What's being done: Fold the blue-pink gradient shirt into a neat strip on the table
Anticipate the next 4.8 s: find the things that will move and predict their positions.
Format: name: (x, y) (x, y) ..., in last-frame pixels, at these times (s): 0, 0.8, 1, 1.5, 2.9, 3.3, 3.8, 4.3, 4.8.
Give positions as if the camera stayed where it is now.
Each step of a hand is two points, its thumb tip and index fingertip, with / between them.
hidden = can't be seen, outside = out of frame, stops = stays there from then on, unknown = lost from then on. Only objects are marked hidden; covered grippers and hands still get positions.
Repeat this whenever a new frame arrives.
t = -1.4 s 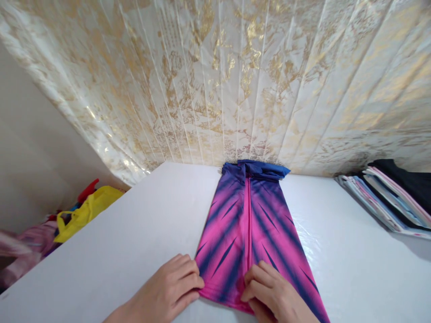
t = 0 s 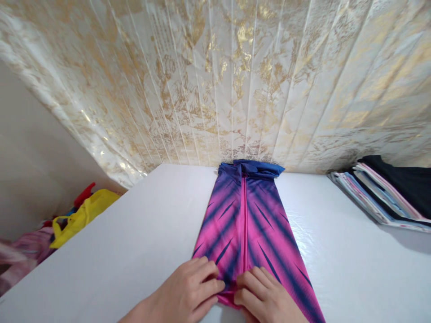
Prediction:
blue-pink gradient shirt: (248, 229) (248, 230) (249, 231) (247, 231) (242, 220) (243, 220) (245, 219) (241, 238) (248, 232)
left hand: (217, 296)/(225, 291) (240, 303)/(241, 297) (241, 305)/(240, 297) (245, 315)/(241, 305) unknown
right hand: (242, 294)/(238, 303) (254, 296)/(252, 304) (255, 293)/(253, 307) (251, 301)/(252, 313) (237, 181)/(240, 179) (238, 179)/(242, 176) (239, 178)/(242, 174) (242, 227)/(232, 211) (241, 298)/(223, 272)

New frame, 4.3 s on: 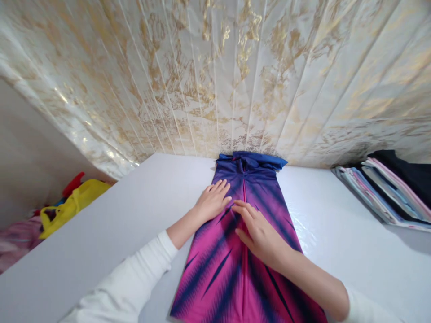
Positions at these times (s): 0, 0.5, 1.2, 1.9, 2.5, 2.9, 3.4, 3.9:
blue-pink gradient shirt: (239, 238) (246, 232) (245, 231) (249, 233) stops
left hand: (231, 200)/(231, 187) (228, 194)/(225, 183) (222, 187)/(221, 177) (243, 218)/(241, 201) (242, 215)/(239, 199) (241, 214)/(239, 199) unknown
right hand: (240, 227)/(230, 210) (238, 309)/(219, 279) outside/(229, 306) outside/(250, 289) (254, 312)/outside (239, 322)/outside outside (265, 226)/(254, 213)

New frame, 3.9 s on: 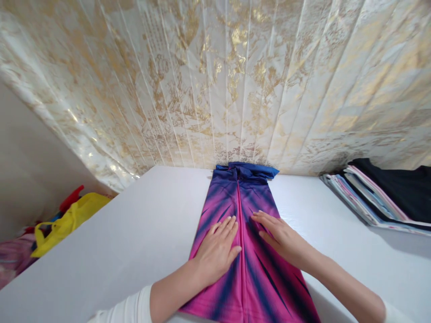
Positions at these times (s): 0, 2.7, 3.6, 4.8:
blue-pink gradient shirt: (245, 238) (244, 230) (242, 211) (242, 213)
left hand: (241, 247)/(239, 224) (229, 277)/(238, 281) (221, 171)/(223, 171) (229, 240)/(240, 227)
right hand: (260, 231)/(250, 218) (287, 260)/(267, 260) (268, 177)/(269, 176) (263, 243)/(257, 217)

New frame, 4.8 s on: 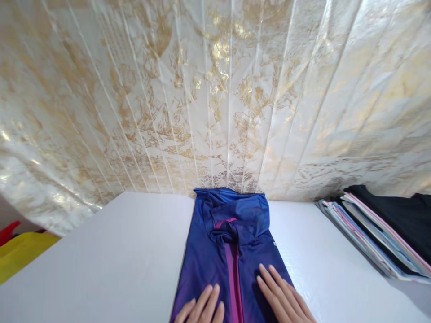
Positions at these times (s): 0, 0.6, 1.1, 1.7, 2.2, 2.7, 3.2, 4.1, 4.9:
blue-pink gradient shirt: (232, 265) (238, 268) (244, 270) (246, 260) (243, 260) (252, 262) (249, 259) (247, 260) (249, 264)

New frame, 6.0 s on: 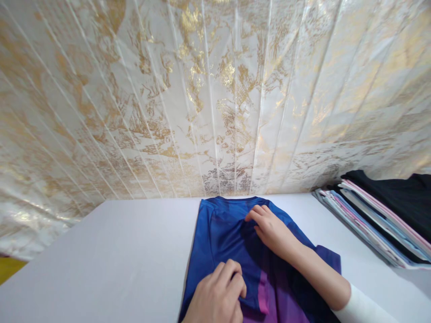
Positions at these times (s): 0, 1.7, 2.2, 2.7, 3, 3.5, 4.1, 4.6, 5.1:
blue-pink gradient shirt: (249, 266) (245, 263) (245, 260) (246, 266) (251, 257) (249, 259) (260, 258) (267, 259) (248, 264)
right hand: (260, 227)/(246, 225) (247, 228)/(242, 217) (252, 229)/(248, 225) (255, 225)/(249, 220) (237, 294)/(226, 294) (242, 319)/(218, 311) (309, 245)/(320, 251) (292, 205)/(301, 213) (272, 205)/(264, 199)

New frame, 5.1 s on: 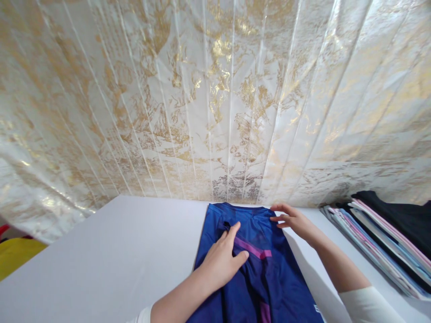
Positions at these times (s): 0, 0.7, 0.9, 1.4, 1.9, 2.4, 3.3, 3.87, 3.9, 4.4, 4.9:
left hand: (246, 254)/(239, 224) (225, 235)/(235, 233) (235, 253)/(255, 235) (209, 272)/(214, 283) (219, 291)/(220, 308) (217, 226)/(217, 231) (208, 234)/(211, 233) (230, 291)/(229, 301) (229, 289)/(228, 301) (225, 299)/(241, 283) (222, 306)/(231, 286)
right hand: (280, 217)/(271, 210) (275, 211)/(266, 210) (260, 216)/(249, 211) (247, 224)/(243, 225) (248, 221)/(245, 222) (248, 220)/(245, 222) (269, 217)/(261, 211) (259, 281)/(247, 261) (259, 289)/(248, 265) (274, 305)/(258, 284) (273, 299)/(262, 290)

